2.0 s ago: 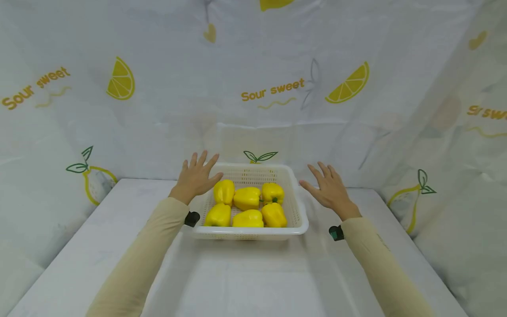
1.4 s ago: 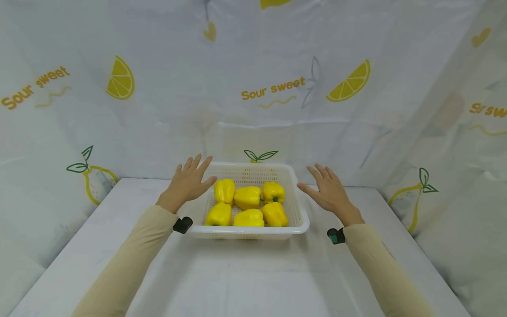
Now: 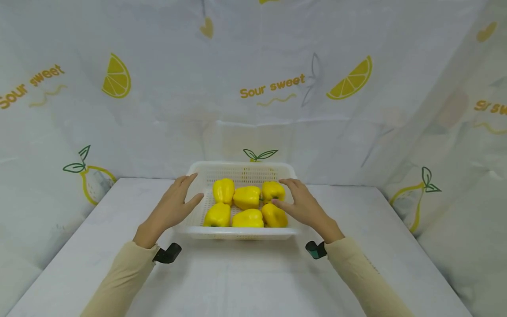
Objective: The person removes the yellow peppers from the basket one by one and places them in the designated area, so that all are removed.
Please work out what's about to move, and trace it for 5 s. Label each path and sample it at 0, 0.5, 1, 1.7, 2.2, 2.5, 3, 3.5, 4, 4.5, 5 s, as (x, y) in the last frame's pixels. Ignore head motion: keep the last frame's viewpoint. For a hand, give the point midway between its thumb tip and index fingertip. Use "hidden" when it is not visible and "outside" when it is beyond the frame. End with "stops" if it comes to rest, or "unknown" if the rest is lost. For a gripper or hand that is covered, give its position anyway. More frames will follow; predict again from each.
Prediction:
yellow bell pepper: (274, 216) (274, 216) (274, 216) (271, 213) (268, 211) (267, 206) (267, 204) (266, 204) (267, 201) (270, 197) (273, 193)
left hand: (204, 185) (199, 192) (198, 199) (191, 202) stops
right hand: (282, 191) (275, 198) (272, 204) (271, 214) (271, 214) (271, 212) (272, 208) (271, 206) (269, 200) (270, 198) (275, 193)

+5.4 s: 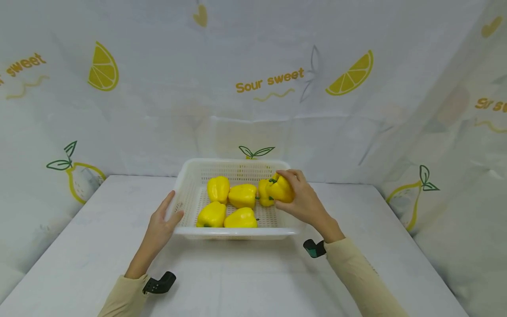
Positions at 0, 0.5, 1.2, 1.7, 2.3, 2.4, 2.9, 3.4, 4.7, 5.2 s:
yellow bell pepper: (280, 188) (293, 180) (307, 180) (309, 186) (310, 195) stops
right hand: (282, 188) (295, 181) (311, 180) (314, 187) (315, 196) (313, 198) (315, 197) (317, 195) (313, 186) (305, 181)

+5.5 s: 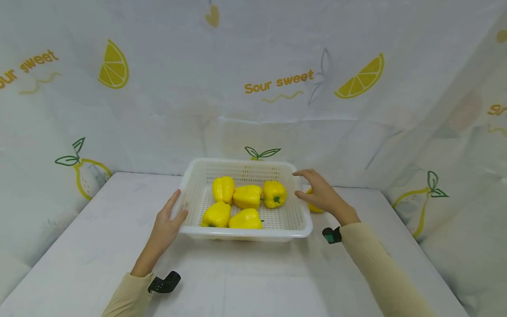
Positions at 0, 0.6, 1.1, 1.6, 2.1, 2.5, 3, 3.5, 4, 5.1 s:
yellow bell pepper: (274, 195) (274, 195) (274, 195) (273, 195) (272, 201) (271, 205) (270, 206) (271, 200) (274, 191) (283, 192)
right hand: (301, 185) (287, 191) (279, 194) (279, 198) (278, 203) (276, 207) (275, 207) (274, 201) (276, 192) (286, 194)

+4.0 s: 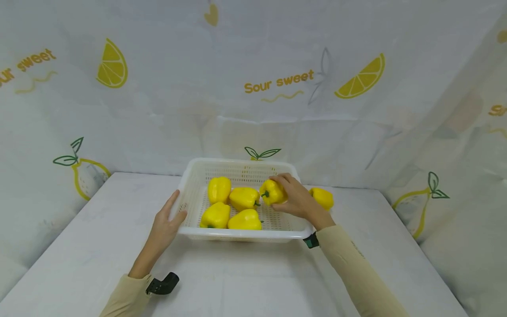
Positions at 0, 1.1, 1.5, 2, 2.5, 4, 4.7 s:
yellow bell pepper: (273, 192) (283, 193) (290, 192) (301, 194) (314, 197) (325, 211) (325, 217)
right hand: (276, 193) (286, 195) (294, 194) (306, 197) (319, 199) (329, 210) (329, 217)

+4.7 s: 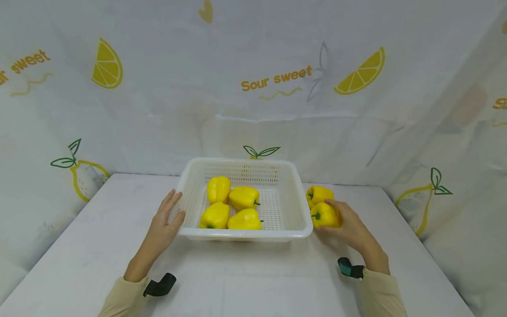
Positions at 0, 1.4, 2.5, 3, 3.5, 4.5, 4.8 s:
right hand: (329, 215) (330, 216) (330, 211) (328, 207) (321, 207) (299, 210) (288, 213)

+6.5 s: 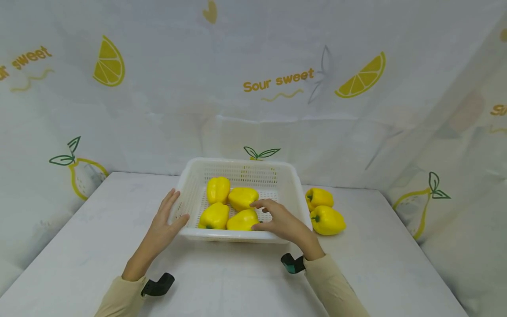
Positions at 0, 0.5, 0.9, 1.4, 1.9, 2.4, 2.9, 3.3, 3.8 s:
yellow bell pepper: (242, 221) (242, 221) (243, 222) (251, 217) (256, 216) (256, 216) (255, 216) (254, 214) (256, 210)

